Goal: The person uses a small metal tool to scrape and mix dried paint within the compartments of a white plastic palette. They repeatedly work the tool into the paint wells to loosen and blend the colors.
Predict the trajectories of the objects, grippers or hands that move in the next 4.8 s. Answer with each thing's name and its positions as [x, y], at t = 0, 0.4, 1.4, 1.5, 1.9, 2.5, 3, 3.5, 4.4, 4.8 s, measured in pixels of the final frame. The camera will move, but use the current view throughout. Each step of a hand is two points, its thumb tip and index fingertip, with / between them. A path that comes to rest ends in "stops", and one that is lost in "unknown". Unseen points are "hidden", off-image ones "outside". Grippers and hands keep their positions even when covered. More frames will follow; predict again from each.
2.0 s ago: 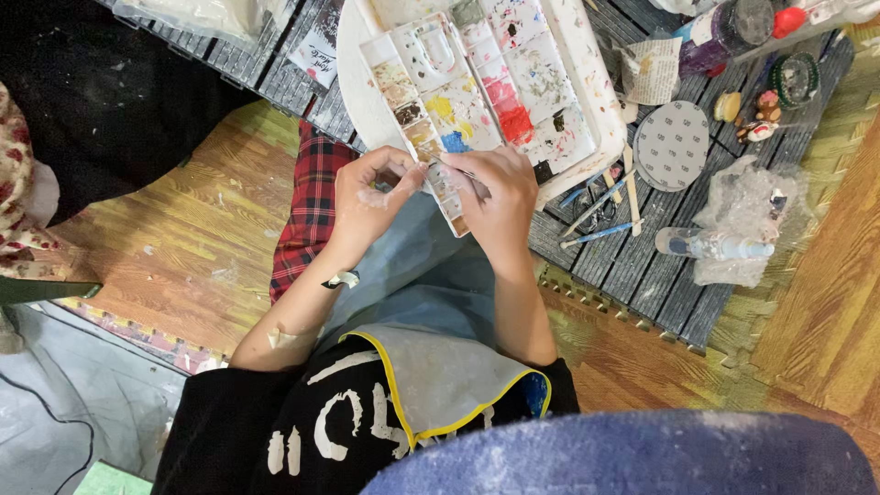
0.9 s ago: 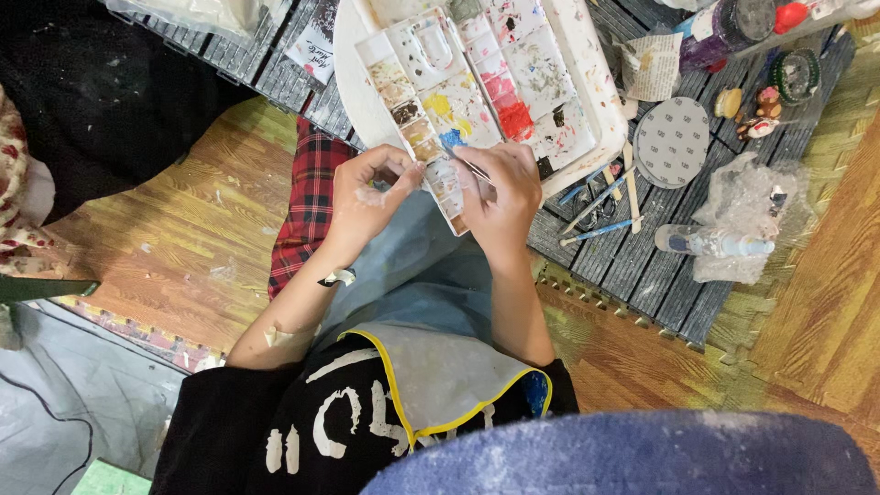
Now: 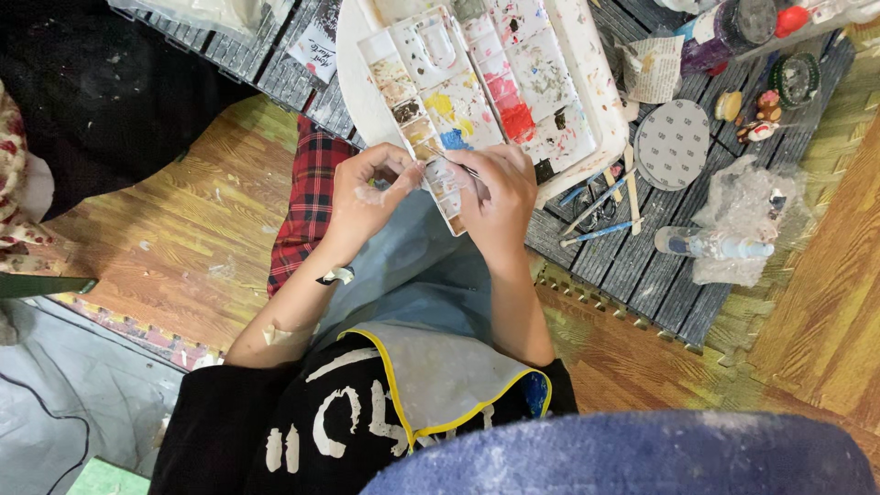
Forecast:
small metal tool: [465, 169] [457, 175] [473, 170] [474, 169] [472, 157] [463, 140] [453, 118] [430, 109] [441, 111] [451, 115]
paint-stained white tray: [492, 67] [492, 67] [492, 67] [492, 67] [492, 67] [492, 67] [492, 67] [492, 67] [473, 70] [473, 71]
left hand: [417, 169]/[414, 173] [411, 176]/[410, 154] [393, 161]/[387, 148] [399, 169]/[394, 151] [404, 182]/[398, 174] [405, 173]/[392, 120] [407, 172]/[391, 123] [404, 172]/[388, 126] stops
right hand: [453, 166]/[455, 155] [450, 175]/[453, 165] [456, 166]/[466, 150] [457, 163]/[467, 147] [456, 154]/[464, 138] [447, 140]/[456, 126] [439, 127]/[446, 113] [425, 117]/[431, 108] [428, 119]/[432, 110] [434, 126]/[434, 115]

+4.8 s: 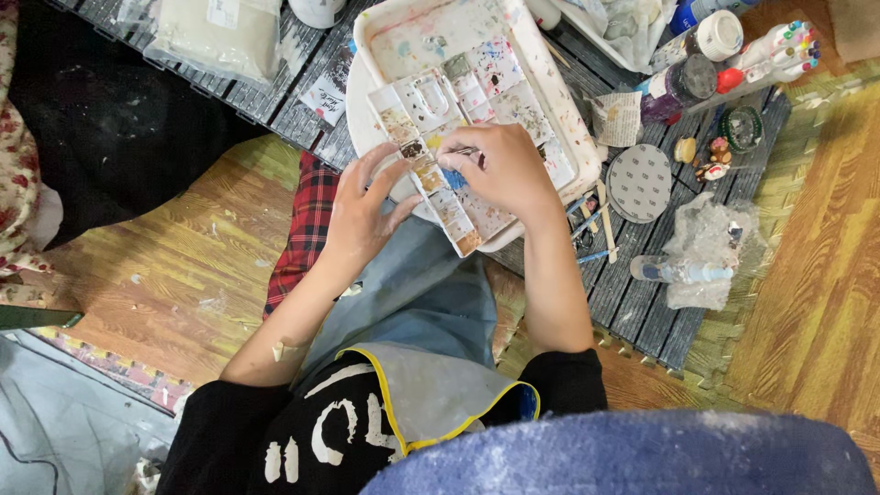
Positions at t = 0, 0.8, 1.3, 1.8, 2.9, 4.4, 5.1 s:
small metal tool: [459, 150] [448, 153] [468, 165] [469, 176] [476, 165] [473, 180] [470, 167]
left hand: [419, 202]/[406, 163] [420, 201]/[407, 162] [423, 202]/[412, 165] [428, 200]/[416, 168] stops
right hand: [444, 159]/[444, 149] [430, 163]/[441, 133] [471, 169]/[480, 140] [469, 175]/[483, 165] [477, 171]/[484, 153] [476, 178]/[483, 174] [472, 168]/[473, 164]

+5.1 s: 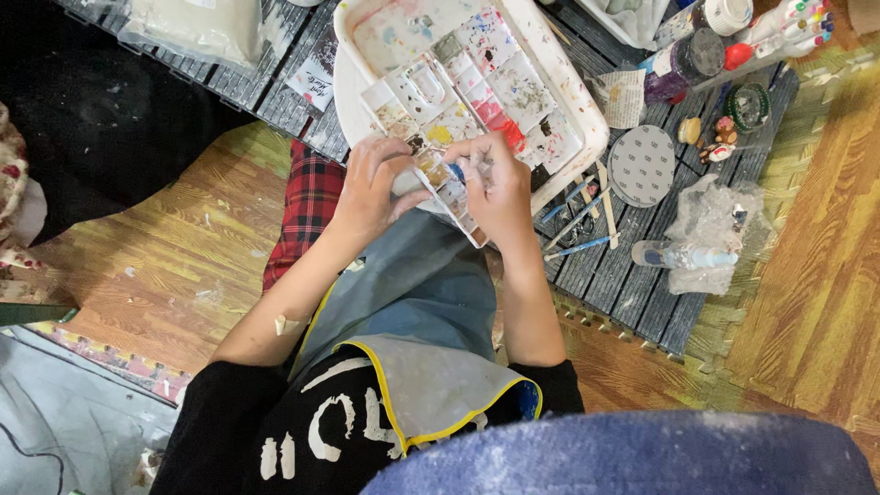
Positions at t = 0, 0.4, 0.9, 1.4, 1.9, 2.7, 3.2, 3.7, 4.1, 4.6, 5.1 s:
right hand: [466, 158]/[468, 154] [457, 166]/[463, 164] [461, 157]/[470, 149] [466, 153]/[462, 142] [473, 155]/[468, 142] [485, 158]/[471, 142] [495, 160]/[475, 147] [480, 162]/[481, 151] [480, 154]/[476, 147] [475, 161]/[470, 151] [465, 164]/[462, 158]

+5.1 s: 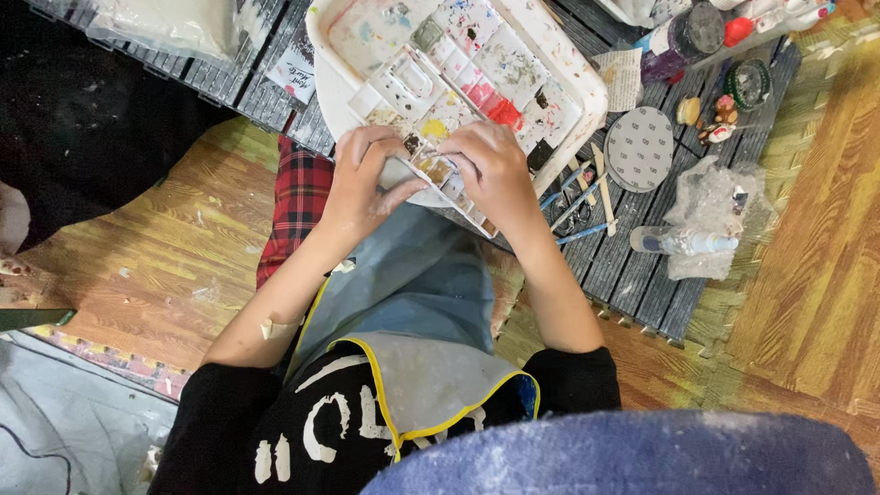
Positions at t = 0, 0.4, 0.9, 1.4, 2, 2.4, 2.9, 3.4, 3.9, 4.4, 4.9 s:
small metal tool: [443, 154] [443, 156] [459, 148] [437, 165] [439, 156] [463, 145] [481, 143] [459, 157] [447, 154] [438, 139] [457, 143]
right hand: [451, 154]/[448, 148] [449, 155]/[446, 149] [451, 153]/[458, 139] [434, 166]/[432, 155] [431, 162]/[442, 152] [457, 158]/[469, 142] [474, 150]/[472, 141] [453, 166]/[441, 148] [435, 162]/[432, 145] [426, 150]/[429, 141] [445, 149]/[446, 144]

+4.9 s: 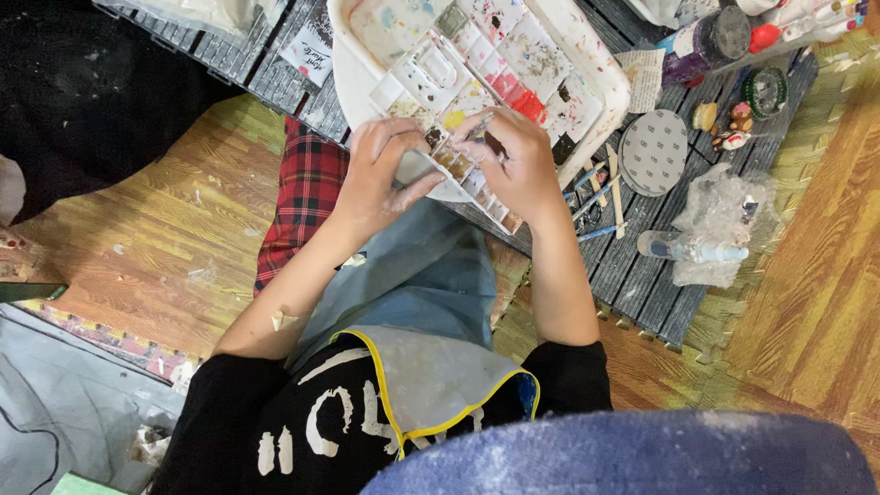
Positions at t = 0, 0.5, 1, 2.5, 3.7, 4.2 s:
small metal tool: [474, 136] [490, 133] [485, 150] [470, 140] [478, 144] [497, 159]
right hand: [461, 142]/[463, 137] [475, 141]/[478, 134] [472, 154]/[479, 141] [454, 153]/[470, 140] [466, 152]/[470, 119] [481, 163]/[495, 151]

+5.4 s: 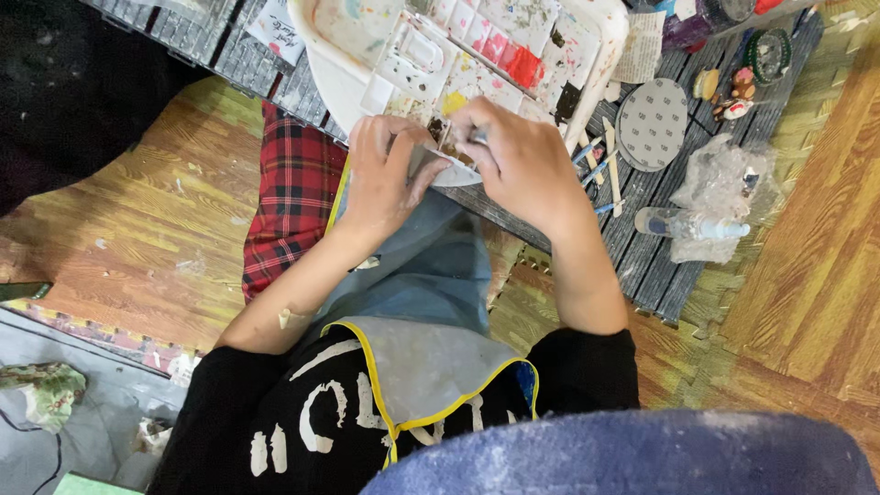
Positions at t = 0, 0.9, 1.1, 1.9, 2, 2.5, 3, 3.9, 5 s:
small metal tool: [472, 139] [488, 155] [505, 142] [485, 127] [484, 126] [494, 107] [485, 128] [503, 138] [499, 123]
right hand: [467, 144]/[466, 125] [474, 151]/[477, 149] [490, 139]/[498, 131] [473, 136]/[473, 127] [469, 132]/[474, 124] [477, 114]/[481, 106] [475, 136]/[474, 123] [478, 142]/[475, 133] [472, 119]/[485, 110]

